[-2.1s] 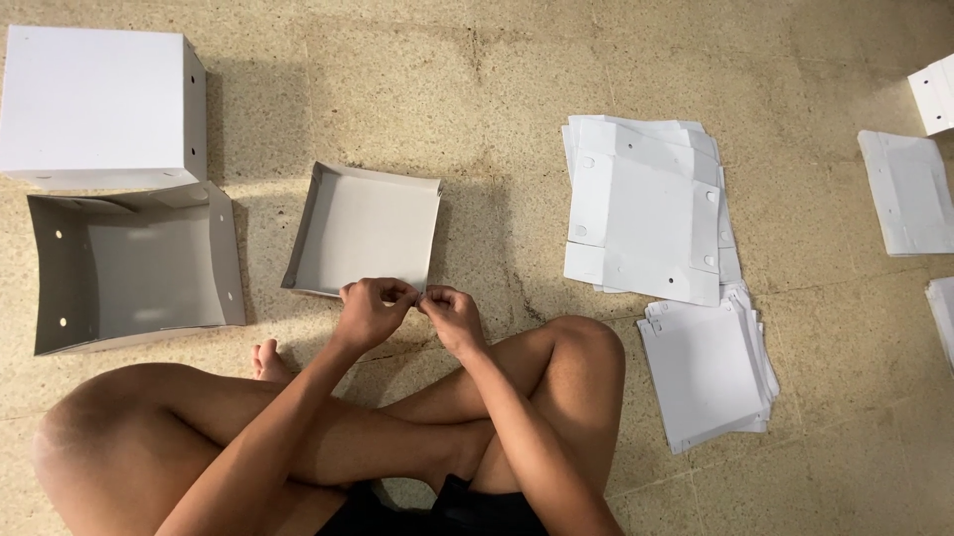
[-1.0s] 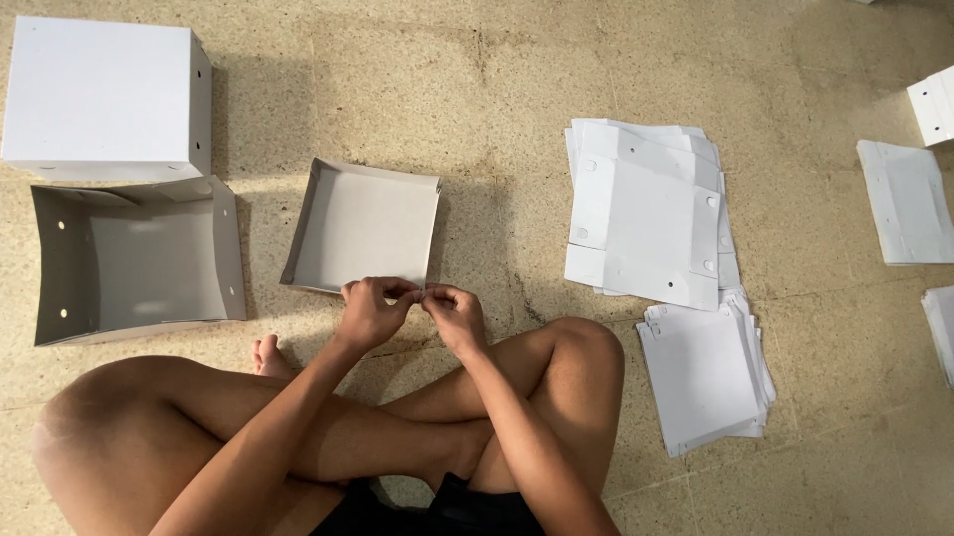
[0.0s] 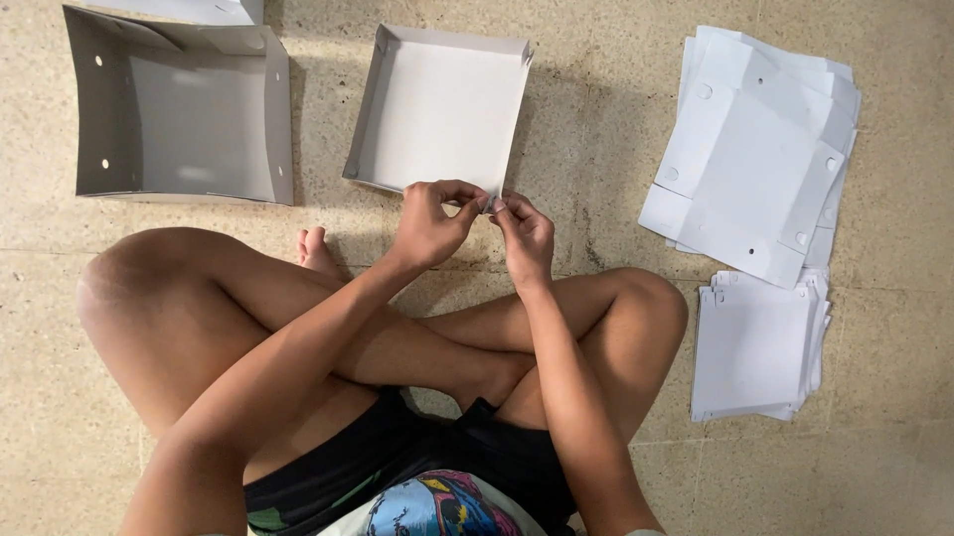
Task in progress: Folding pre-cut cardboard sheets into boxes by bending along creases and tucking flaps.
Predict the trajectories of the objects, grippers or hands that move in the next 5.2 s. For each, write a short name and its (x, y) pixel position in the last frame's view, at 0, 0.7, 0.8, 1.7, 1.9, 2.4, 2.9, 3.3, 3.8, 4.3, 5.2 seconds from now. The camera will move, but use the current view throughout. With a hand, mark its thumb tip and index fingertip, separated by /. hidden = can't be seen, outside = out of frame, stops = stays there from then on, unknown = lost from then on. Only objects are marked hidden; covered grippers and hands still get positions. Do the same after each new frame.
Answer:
shallow cardboard box lid: (441, 116) (443, 120) (441, 121) (426, 122) (421, 118) (421, 120) (420, 122) (425, 124) (428, 124) (432, 128) (489, 112)
left hand: (484, 199)/(490, 199) (479, 208)/(486, 207) (477, 209)/(485, 207) (477, 214)/(477, 213) (475, 213)/(475, 211) (477, 204)/(481, 204) (474, 200)/(485, 192) (468, 204)/(481, 199) (471, 206)/(486, 196) (478, 205)/(489, 200) (498, 212)/(495, 207)
right hand: (493, 200)/(487, 208) (490, 211)/(491, 217) (490, 216)/(492, 221) (481, 217)/(482, 210) (482, 215)/(484, 204) (484, 211)/(488, 196) (483, 213)/(489, 194) (480, 213)/(495, 183) (481, 213)/(495, 179) (486, 218)/(485, 185) (491, 213)/(491, 184)

